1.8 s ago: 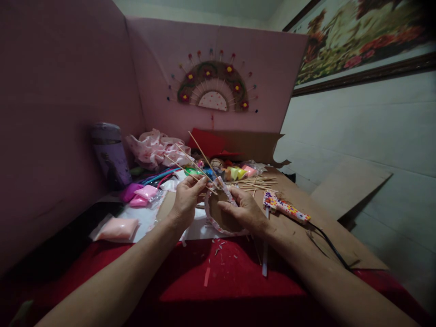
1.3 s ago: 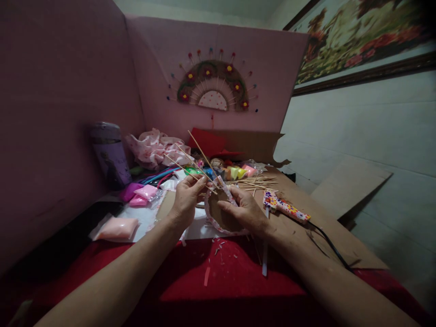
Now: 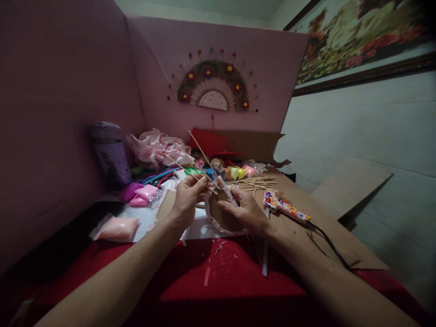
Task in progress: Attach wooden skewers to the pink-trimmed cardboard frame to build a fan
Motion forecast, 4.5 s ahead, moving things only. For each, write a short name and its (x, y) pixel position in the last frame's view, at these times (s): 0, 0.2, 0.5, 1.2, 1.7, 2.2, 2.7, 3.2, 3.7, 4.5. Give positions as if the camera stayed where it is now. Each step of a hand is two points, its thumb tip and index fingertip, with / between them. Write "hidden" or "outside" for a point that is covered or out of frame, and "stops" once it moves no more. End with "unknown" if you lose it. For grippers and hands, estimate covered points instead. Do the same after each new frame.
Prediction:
pink-trimmed cardboard semicircle frame: (222, 210) (222, 210) (222, 210) (222, 209) (224, 206) (226, 199) (227, 195) (215, 181) (221, 189) (229, 199)
floral hot glue gun: (283, 207) (283, 207) (283, 207) (283, 207) (283, 207) (283, 207) (283, 207) (273, 201) (281, 179) (250, 173)
wooden skewer: (191, 175) (192, 175) (191, 174) (191, 171) (201, 168) (207, 156) (211, 151) (193, 151) (200, 149) (215, 149)
left hand: (210, 177)/(208, 180) (210, 177)/(208, 180) (211, 177)/(208, 180) (211, 175)/(213, 181) (219, 185)/(216, 178) (222, 189)/(220, 186) (223, 189)/(222, 195) (212, 179)/(208, 189) (217, 184)/(213, 192) (228, 193)/(224, 197)
right hand: (220, 203)/(217, 197) (220, 203)/(217, 197) (219, 203)/(217, 197) (219, 201)/(217, 198) (221, 194)/(219, 192) (227, 187)/(225, 186) (229, 183)/(228, 183) (285, 210)/(273, 196) (276, 191)/(283, 201) (241, 179)/(245, 195)

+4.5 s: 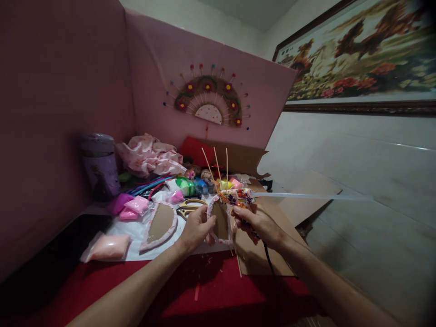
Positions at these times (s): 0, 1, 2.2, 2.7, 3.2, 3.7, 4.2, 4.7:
right hand: (234, 207)/(236, 221) (233, 209)/(239, 224) (237, 208)/(235, 219) (236, 214)/(240, 227) (234, 216)/(243, 231) (235, 214)/(244, 233) stops

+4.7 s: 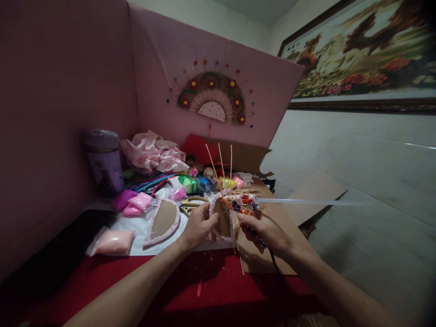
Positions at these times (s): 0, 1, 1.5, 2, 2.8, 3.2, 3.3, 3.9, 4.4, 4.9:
pink-trimmed cardboard semicircle frame: (223, 219) (221, 218) (221, 218) (217, 211) (227, 188) (239, 188) (242, 189) (246, 187) (235, 191) (220, 203)
floral hot glue gun: (247, 206) (247, 199) (246, 201) (255, 210) (266, 221) stops
wooden skewer: (215, 170) (211, 173) (211, 173) (205, 170) (216, 148) (242, 150) (246, 151) (251, 149) (231, 153) (205, 169)
wooden skewer: hidden hidden hidden hidden hidden hidden hidden (233, 213) (206, 192) (186, 183)
left hand: (222, 213)/(218, 215) (221, 212)/(218, 212) (220, 212)/(218, 212) (215, 208)/(213, 208) (206, 196)/(204, 194) (215, 209)/(215, 213) (217, 212)/(216, 216) (228, 219)/(227, 223) (210, 199)/(208, 202) (202, 192)/(195, 192)
right hand: (238, 213)/(250, 231) (242, 207)/(238, 215) (242, 207)/(241, 217) unknown

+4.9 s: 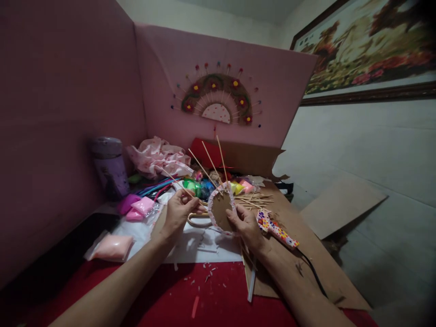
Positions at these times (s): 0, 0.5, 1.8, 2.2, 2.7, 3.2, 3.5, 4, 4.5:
pink-trimmed cardboard semicircle frame: (222, 210) (216, 217) (215, 220) stops
wooden skewer: (206, 173) (196, 183) (192, 184) stops
right hand: (227, 211)/(224, 212) (221, 217)/(221, 221) (219, 219)/(223, 226) stops

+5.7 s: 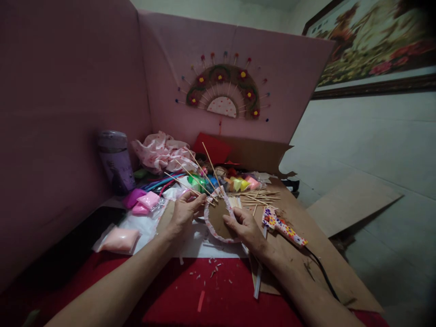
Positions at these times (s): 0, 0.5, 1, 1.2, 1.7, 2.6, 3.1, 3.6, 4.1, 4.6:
pink-trimmed cardboard semicircle frame: (219, 218) (220, 219) (224, 227) (224, 228) stops
wooden skewer: (198, 181) (200, 183) (208, 187) stops
wooden skewer: (189, 189) (190, 189) (198, 192) stops
left hand: (208, 194)/(202, 198) (209, 196)/(203, 199) (214, 200)/(207, 203) (216, 201)/(208, 204) (217, 202)/(208, 204) stops
right hand: (224, 216)/(225, 221) (222, 218)/(223, 220) (224, 217)/(222, 215) (224, 220)/(221, 215) (223, 225)/(220, 216) stops

